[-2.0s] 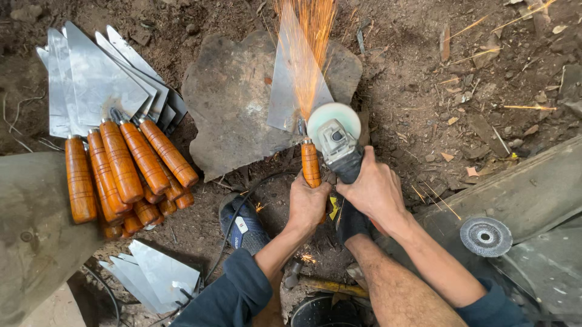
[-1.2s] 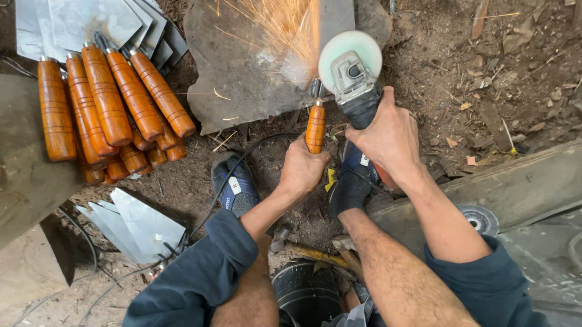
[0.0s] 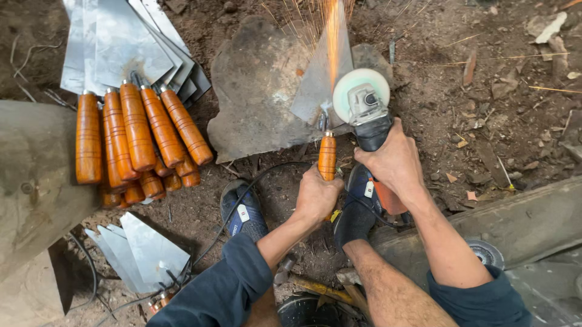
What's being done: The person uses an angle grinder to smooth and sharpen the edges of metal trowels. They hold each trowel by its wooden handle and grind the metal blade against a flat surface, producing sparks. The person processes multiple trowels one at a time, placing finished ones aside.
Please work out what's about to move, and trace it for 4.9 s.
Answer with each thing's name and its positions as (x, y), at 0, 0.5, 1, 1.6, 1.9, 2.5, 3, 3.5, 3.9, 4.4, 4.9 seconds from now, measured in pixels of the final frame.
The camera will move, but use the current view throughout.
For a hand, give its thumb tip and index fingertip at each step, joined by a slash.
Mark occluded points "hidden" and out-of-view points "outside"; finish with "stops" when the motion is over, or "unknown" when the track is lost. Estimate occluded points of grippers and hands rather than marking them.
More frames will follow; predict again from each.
orange and black angle grinder: (373, 134) (372, 142) (371, 151) (369, 160) (371, 159) (408, 145) (381, 148) (376, 145) (375, 146) (385, 139) (406, 130)
left hand: (340, 182)/(335, 174) (346, 184)/(339, 173) (345, 183)/(337, 174) (345, 181)/(338, 171) (346, 182)/(340, 173) (314, 173)/(300, 152) (295, 66)/(296, 63) (296, 63)/(300, 61) (299, 63)/(302, 57) (302, 62)/(311, 47) (315, 155)/(333, 128)
right hand: (358, 155)/(385, 131) (363, 164)/(390, 136) (364, 169)/(391, 139) (362, 177)/(388, 151) (362, 177)/(389, 154) (387, 163)/(415, 142) (367, 166)/(391, 145) (363, 162)/(386, 142) (363, 165)/(385, 141) (367, 155)/(385, 132) (386, 143)/(394, 129)

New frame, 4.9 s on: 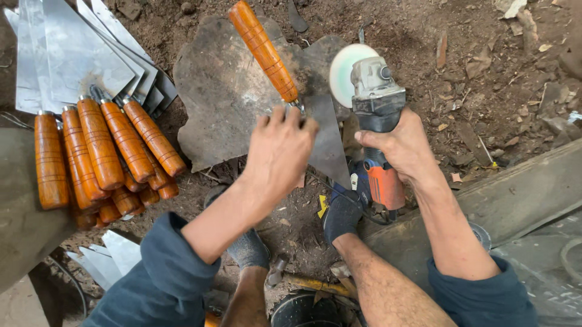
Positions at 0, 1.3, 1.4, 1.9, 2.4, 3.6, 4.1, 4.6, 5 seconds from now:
orange and black angle grinder: (378, 123) (349, 139) (347, 138) (361, 132) (385, 128) (385, 136) (401, 138) (374, 138) (355, 143)
left hand: (288, 154)/(305, 126) (272, 63)/(268, 62) (273, 62)/(269, 62) (267, 60)/(279, 29) (373, 228)/(346, 177) (364, 208)/(344, 174) (308, 145)/(340, 157) (253, 95)/(281, 52) (271, 58)/(270, 53)
right hand: (359, 137)/(367, 122) (337, 157)/(362, 133) (336, 156)/(361, 131) (341, 149)/(354, 127) (380, 126)/(369, 116) (380, 138)/(373, 128) (388, 140)/(388, 126) (357, 156)/(366, 136) (344, 162)/(367, 138)

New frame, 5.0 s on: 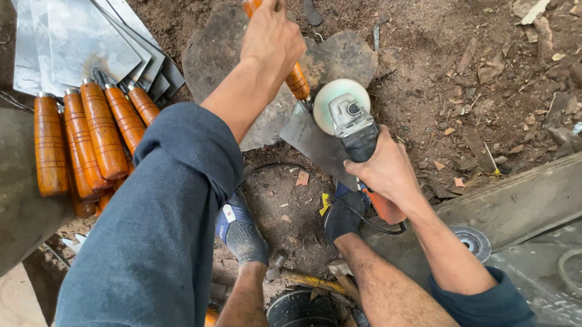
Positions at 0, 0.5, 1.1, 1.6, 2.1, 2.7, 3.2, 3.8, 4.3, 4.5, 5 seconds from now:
orange and black angle grinder: (361, 145) (357, 137) (353, 128) (369, 126) (391, 133) (384, 150) (388, 150) (392, 150) (400, 147) stops
left hand: (277, 53)/(277, 48) (279, 54)/(278, 53) (274, 62)/(273, 57) (268, 66)/(269, 61) (358, 219)/(337, 179) (359, 235)/(348, 202) (359, 232)/(350, 199) (366, 238)/(353, 198) (367, 241)/(358, 190) (369, 241)/(358, 193) (369, 222)/(349, 173)
right hand: (349, 164)/(373, 140) (347, 158)/(369, 133) (343, 149)/(366, 118) (352, 143)/(374, 116) (385, 136)/(375, 120) (392, 144)/(374, 136) (393, 145)/(376, 138) (394, 146)/(379, 138) (402, 143)/(386, 135) (401, 145)/(386, 136) (398, 145)/(389, 135)

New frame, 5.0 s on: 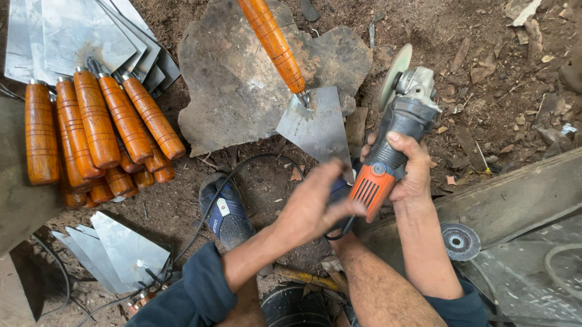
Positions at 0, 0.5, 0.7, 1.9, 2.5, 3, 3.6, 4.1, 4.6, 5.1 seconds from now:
orange and black angle grinder: (397, 139) (398, 136) (398, 136) (351, 116) (319, 76) (239, 67) (292, 52) (305, 47) (297, 64) (300, 54)
wooden-handled metal trowel: (302, 95) (302, 95) (302, 95) (302, 95) (302, 95) (324, 89) (527, 133) (415, 166) (386, 149) (382, 131)
left hand: (367, 213)/(346, 165) (380, 220)/(359, 162) (363, 221)/(356, 183) (346, 193)/(338, 161) (322, 166)/(307, 130) (273, 165)/(251, 124) (298, 119)/(284, 88) (300, 119)/(293, 91) (299, 127)/(300, 93) (294, 128)/(286, 92)
right hand: (395, 137)/(385, 127) (395, 134)/(384, 126) (396, 136)/(386, 127) (469, 159)/(483, 153) (373, 120)/(361, 93) (311, 92)/(297, 82) (520, 147)/(521, 166) (417, 196)/(420, 173) (411, 166)/(397, 163) (397, 165)/(381, 153)

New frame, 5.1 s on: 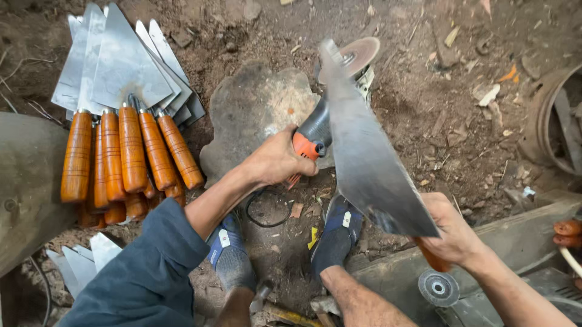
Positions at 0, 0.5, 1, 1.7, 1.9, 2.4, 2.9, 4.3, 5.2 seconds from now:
orange and black angle grinder: (320, 118) (323, 122) (347, 141) (400, 170) (395, 173) (405, 175) (462, 210) (347, 177) (344, 172)
wooden-handled metal trowel: (387, 182) (439, 182) (445, 173) (445, 173) (445, 173) (445, 173) (397, 185) (305, 135) (304, 140)
left hand: (310, 174)/(304, 145) (318, 178)/(311, 147) (343, 198)/(337, 168) (362, 256)/(355, 196) (353, 250)/(353, 205) (371, 253)/(361, 217) (403, 229)/(385, 200) (283, 106)/(279, 105) (284, 104)/(280, 103)
right hand: (393, 214)/(380, 203) (437, 196)/(442, 197) (379, 181)/(376, 164) (397, 178)/(383, 160) (398, 174)/(380, 163) (398, 176)/(395, 157) (453, 208)/(453, 198) (338, 194)/(368, 166) (337, 189)/(362, 162)

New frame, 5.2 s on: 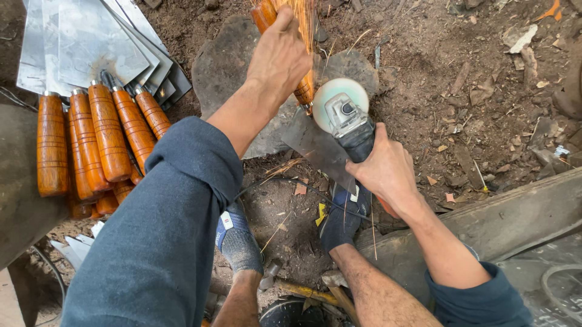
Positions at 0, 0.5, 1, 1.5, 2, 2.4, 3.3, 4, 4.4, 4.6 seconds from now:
orange and black angle grinder: (358, 144) (360, 133) (378, 137) (408, 146) (405, 139) (412, 141) (407, 147) (395, 150) (373, 121) (333, 95)
left hand: (282, 66)/(278, 65) (288, 68)/(283, 65) (287, 70)/(283, 70) (347, 234)/(338, 224) (368, 232)/(355, 200) (378, 220)/(367, 199) (380, 231)/(367, 202) (381, 205)/(374, 181) (359, 201)/(343, 148) (339, 180)/(319, 129)
right hand: (350, 164)/(379, 130) (349, 152)/(381, 120) (358, 152)/(372, 135) (399, 155)/(397, 132) (403, 135)/(392, 127) (415, 134)/(399, 127) (412, 143)/(391, 136) (398, 151)/(382, 140) (398, 143)/(374, 121) (355, 140)/(365, 119)

